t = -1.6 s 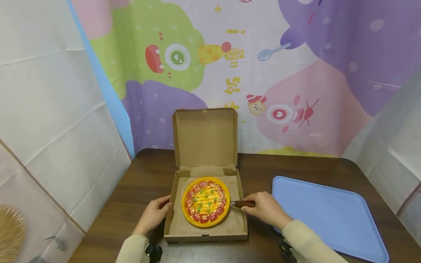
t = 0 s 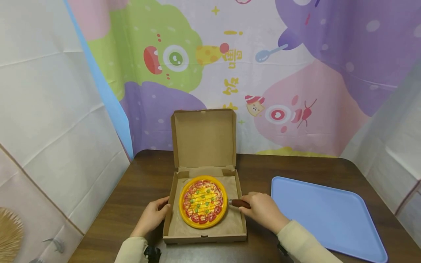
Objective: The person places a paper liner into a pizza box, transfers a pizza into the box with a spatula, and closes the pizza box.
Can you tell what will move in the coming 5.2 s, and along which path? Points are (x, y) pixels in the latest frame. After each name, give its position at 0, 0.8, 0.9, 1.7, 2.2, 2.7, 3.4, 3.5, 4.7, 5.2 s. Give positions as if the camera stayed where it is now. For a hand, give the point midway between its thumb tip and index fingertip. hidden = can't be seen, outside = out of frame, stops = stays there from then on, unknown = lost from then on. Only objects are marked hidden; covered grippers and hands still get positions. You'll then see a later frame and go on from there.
metal spatula with wooden handle: (233, 202) (233, 202) (233, 202) (231, 202) (231, 201) (232, 199) (234, 196) (234, 196) (236, 191) (236, 189)
right hand: (235, 201) (236, 201) (236, 201) (235, 202) (235, 201) (236, 200) (237, 196) (237, 196) (238, 192) (239, 190)

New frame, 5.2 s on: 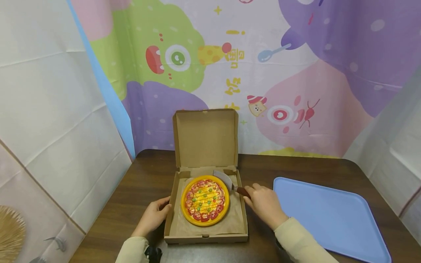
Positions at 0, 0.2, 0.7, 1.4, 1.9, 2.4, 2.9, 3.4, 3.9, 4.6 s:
metal spatula with wooden handle: (237, 189) (238, 189) (239, 187) (242, 185) (242, 183) (244, 183) (248, 182) (267, 182) (295, 191) (337, 211)
right hand: (241, 190) (241, 189) (243, 187) (245, 185) (246, 184) (247, 183) (251, 183) (269, 185) (296, 193) (337, 213)

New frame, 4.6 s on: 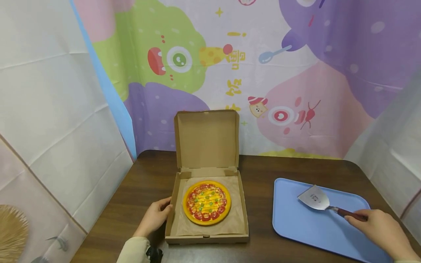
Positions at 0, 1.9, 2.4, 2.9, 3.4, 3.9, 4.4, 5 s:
metal spatula with wooden handle: (338, 211) hidden hidden (356, 224) stops
left hand: (173, 198) (173, 198) (173, 198) (173, 198) (173, 197) (167, 180) (167, 167) (176, 158)

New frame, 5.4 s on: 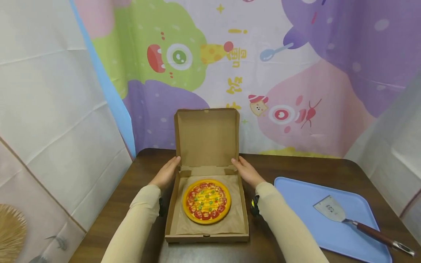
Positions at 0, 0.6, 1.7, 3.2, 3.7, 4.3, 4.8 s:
cardboard pizza box: (207, 172) (207, 172) (207, 174) (206, 181) (206, 187) (206, 195) (206, 199)
left hand: (177, 155) (178, 154) (174, 158) (169, 170) (169, 174) (171, 181) (169, 187)
right hand: (234, 156) (233, 154) (240, 152) (242, 164) (237, 169) (239, 173) (239, 177)

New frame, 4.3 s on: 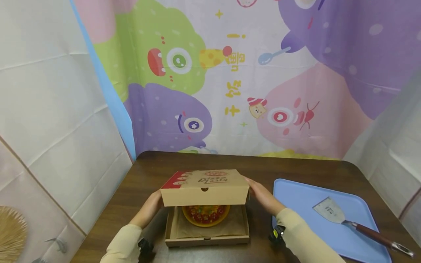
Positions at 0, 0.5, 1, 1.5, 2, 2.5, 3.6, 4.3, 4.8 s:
cardboard pizza box: (206, 197) (206, 201) (206, 202) (206, 201) (207, 203) stops
left hand: (171, 183) (169, 189) (167, 194) (171, 201) (172, 204) (173, 208) (174, 213) (175, 209) (177, 209)
right hand: (238, 175) (239, 179) (240, 184) (238, 194) (238, 200) (236, 207) (236, 212) (235, 207) (234, 208)

